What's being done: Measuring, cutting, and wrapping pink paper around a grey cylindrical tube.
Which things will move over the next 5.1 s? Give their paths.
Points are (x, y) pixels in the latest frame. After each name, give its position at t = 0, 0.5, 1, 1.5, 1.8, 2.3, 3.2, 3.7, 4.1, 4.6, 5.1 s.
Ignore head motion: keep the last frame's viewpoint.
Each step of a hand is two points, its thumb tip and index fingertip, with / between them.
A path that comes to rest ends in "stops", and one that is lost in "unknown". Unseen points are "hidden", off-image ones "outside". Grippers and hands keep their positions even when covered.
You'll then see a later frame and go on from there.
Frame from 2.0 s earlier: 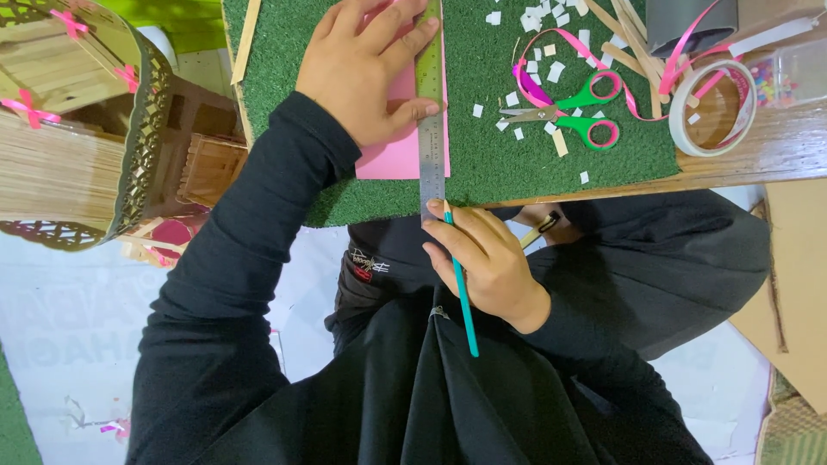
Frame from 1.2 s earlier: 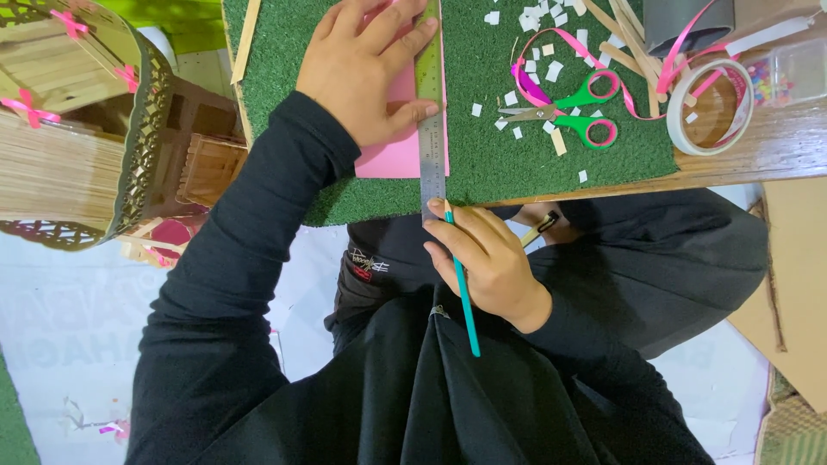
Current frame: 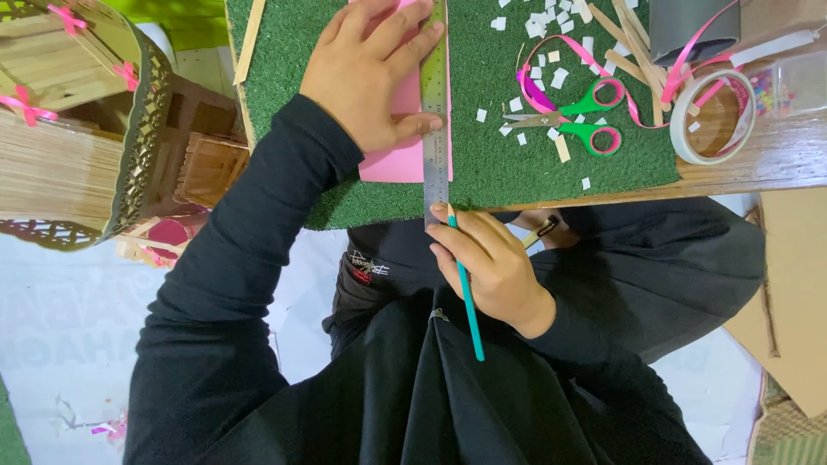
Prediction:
teal pencil: (465, 284) (466, 284) (467, 285) (470, 287) (542, 243) (555, 142) (520, 82) (521, 8) outside outside (549, 92)
right hand: (438, 244)/(432, 225) (438, 247)/(434, 225) (438, 247)/(434, 226) (444, 244)/(433, 223) (469, 205)/(451, 173) (475, 163)/(472, 158) (463, 140)/(459, 138) (462, 82)/(459, 84) (466, 28)/(462, 30) outside (492, 71)/(487, 65)

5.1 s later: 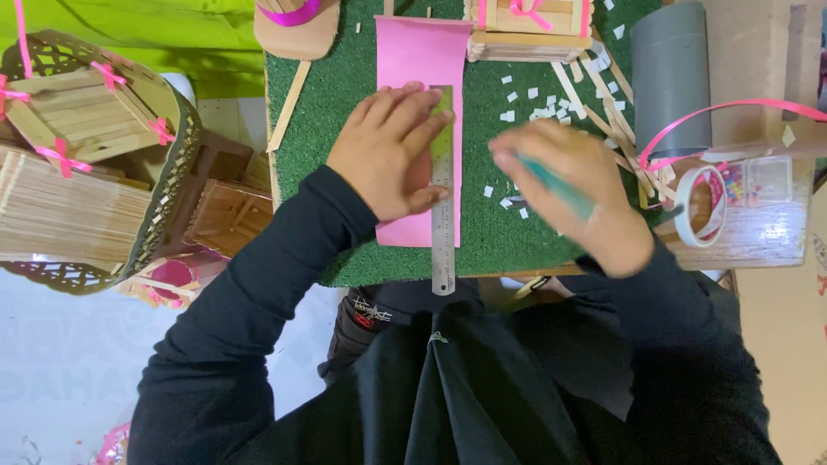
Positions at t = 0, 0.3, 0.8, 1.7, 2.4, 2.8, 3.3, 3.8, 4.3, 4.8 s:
pink paper sheet: (421, 129) (421, 129) (422, 138) (440, 117) (430, 113) (410, 152) (411, 142) (357, 103) (437, 63) (475, 52)
metal ruler: (442, 189) (441, 197) (451, 203) (543, 229) (581, 208) (596, 205) (605, 203) (539, 200) stops
teal pencil: (549, 183) (550, 224) (560, 230) stops
green and pink scissors: (523, 201) (523, 201) (523, 201) (523, 201) (523, 201) (523, 201) (523, 201) (523, 201) (579, 195) (640, 208)
left hand: (441, 191)/(448, 105) (424, 175)/(424, 127) (420, 171)/(423, 135) (404, 144)/(404, 77) (398, 165)/(375, 88) (395, 199)/(372, 144) (390, 181)/(371, 126) (385, 175)/(323, 104) (452, 148)/(410, 48) (508, 128)/(454, 36)
right hand: (501, 158)/(497, 151) (549, 195)/(535, 167) (456, 80)/(463, 81) (552, 310)/(560, 267) (565, 250)/(580, 204) (551, 244)/(582, 218) (545, 244)/(569, 221) (538, 212)/(541, 187) (607, 208)/(595, 163) (636, 247)/(656, 194)

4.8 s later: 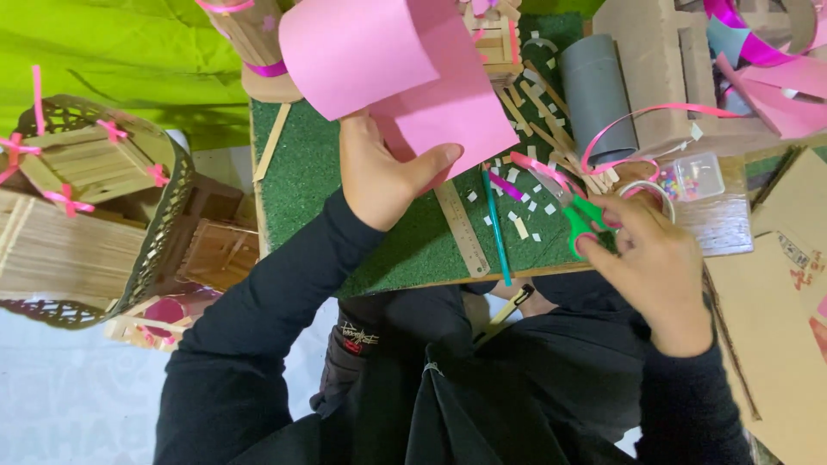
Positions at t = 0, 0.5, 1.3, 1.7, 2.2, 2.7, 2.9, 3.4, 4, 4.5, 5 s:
pink paper sheet: (413, 88) (418, 97) (425, 103) (424, 103) (420, 102) (424, 102) (426, 101) (436, 103) (449, 109) (450, 111) (459, 115)
green and pink scissors: (574, 207) (573, 243) (532, 206) (534, 194) (527, 194) (528, 200) (529, 198) (532, 201) (537, 200) stops
left hand: (448, 148)/(391, 76) (454, 178)/(406, 104) (454, 186)/(409, 108) (460, 184)/(419, 110) (459, 186)/(414, 102) (458, 186)/(414, 105) (459, 190)/(416, 104) (462, 194)/(420, 100) (470, 203)/(432, 107) (472, 203)/(439, 106) (476, 208)/(443, 108)
right hand: (586, 245)/(595, 196) (580, 310)/(589, 262) (536, 289)/(512, 230) (529, 279)/(514, 224) (519, 272)/(512, 228) (513, 270)/(512, 232) (515, 267)/(512, 237) (512, 265)/(513, 228) (515, 261)/(516, 221) (513, 258)/(521, 223) (515, 253)/(522, 215)

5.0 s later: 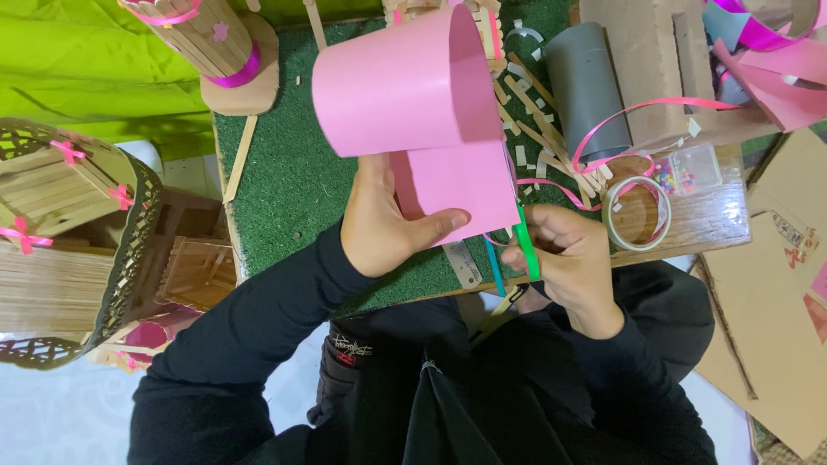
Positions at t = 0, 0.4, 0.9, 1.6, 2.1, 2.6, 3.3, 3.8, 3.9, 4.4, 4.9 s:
pink paper sheet: (432, 124) (434, 127) (438, 134) (447, 146) (450, 148) (454, 147) (456, 144) (459, 149) (464, 154) (451, 159) (448, 153)
green and pink scissors: (519, 214) (519, 210) (518, 202) (520, 193) (521, 188) (520, 181) (521, 171) (523, 168) (526, 168) (515, 185) (514, 188)
left hand: (459, 219)/(414, 118) (461, 222)/(416, 118) (463, 228)/(416, 117) (464, 239)/(432, 129) (467, 243)/(431, 129) (466, 245)/(432, 132) (464, 247)/(440, 137) (464, 251)/(444, 146) (462, 254)/(449, 146) (451, 212)/(423, 120) (450, 215)/(426, 99)
right hand: (505, 260)/(509, 219) (500, 254)/(507, 211) (496, 246)/(503, 205) (499, 232)/(506, 193) (500, 221)/(508, 188) (501, 219)/(508, 186) (507, 209)/(510, 174) (504, 207)/(514, 178) (505, 207)/(514, 177) (496, 219)/(500, 186) (492, 221)/(495, 196)

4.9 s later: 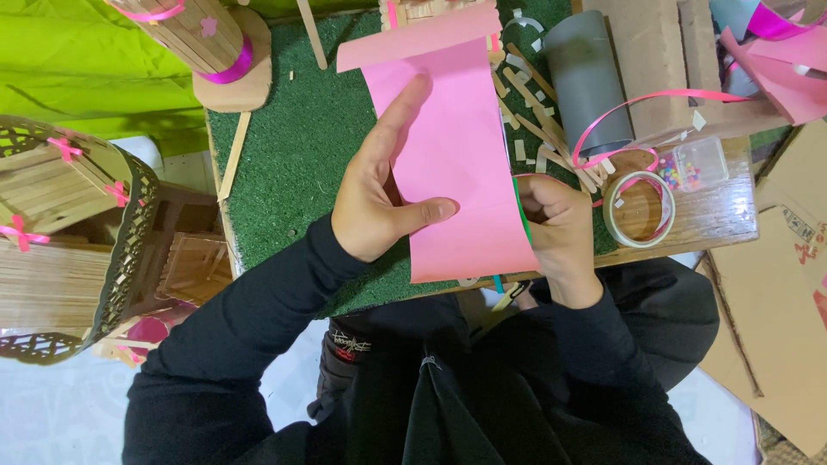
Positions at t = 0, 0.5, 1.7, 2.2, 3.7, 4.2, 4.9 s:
pink paper sheet: (447, 149) (448, 150) (453, 169) (458, 173) (423, 116) (423, 117) (448, 166)
green and pink scissors: (516, 183) (512, 187) (517, 185) (521, 176) (504, 204) stops
grey cylindrical tube: (588, 83) (588, 83) (588, 83) (588, 83) (550, 52) (557, 75) (520, 92)
left hand: (450, 212)/(423, 93) (449, 220)/(432, 101) (448, 232)/(444, 113) (450, 234)/(448, 117) (413, 162)/(385, 52) (419, 162)/(380, 54) (425, 195)/(413, 94)
right hand: (493, 217)/(497, 192) (495, 221)/(495, 194) (495, 225)/(498, 188) (501, 209)/(509, 177) (543, 72)/(586, 50) (540, 83)/(603, 18) (527, 120)/(539, 45)

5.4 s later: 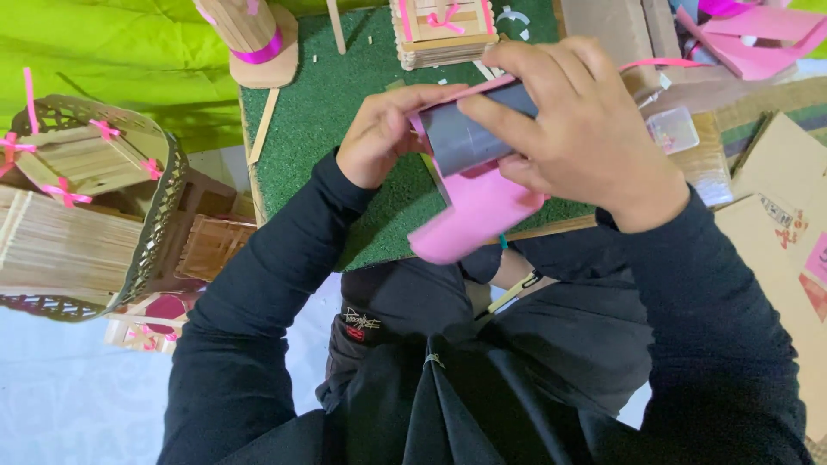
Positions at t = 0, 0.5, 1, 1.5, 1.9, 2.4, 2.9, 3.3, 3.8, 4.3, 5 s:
pink paper sheet: (481, 196) (493, 220) (467, 146) (347, 243) (333, 255) (378, 241) (425, 185) (462, 153) (375, 172) (388, 148) (485, 113)
metal ruler: (433, 174) (433, 174) (433, 174) (433, 174) (428, 149) (521, 105) (507, 119) stops
grey cylindrical tube: (485, 127) (476, 124) (396, 62) (298, 132) (294, 166) (354, 145) (377, 153) (406, 177) (389, 131) (394, 114) (397, 114)
left hand: (397, 113)/(459, 91) (444, 175)/(477, 112) (408, 146)/(371, 32) (353, 200)/(262, 109) (357, 211)/(265, 152) (400, 194)/(311, 124) (410, 201)/(339, 131) (404, 217)/(366, 148) (378, 182)/(366, 106) (386, 147)/(381, 102) (388, 173)/(365, 89)
right hand: (506, 132)/(474, 92) (474, 140)/(433, 128) (507, 198)/(498, 160) (466, 192)/(461, 174) (448, 185)/(443, 153) (533, 147)/(528, 130) (432, 229)/(428, 222) (443, 223)/(442, 185) (390, 152)/(405, 102) (400, 123)/(405, 74) (406, 146)/(404, 80)

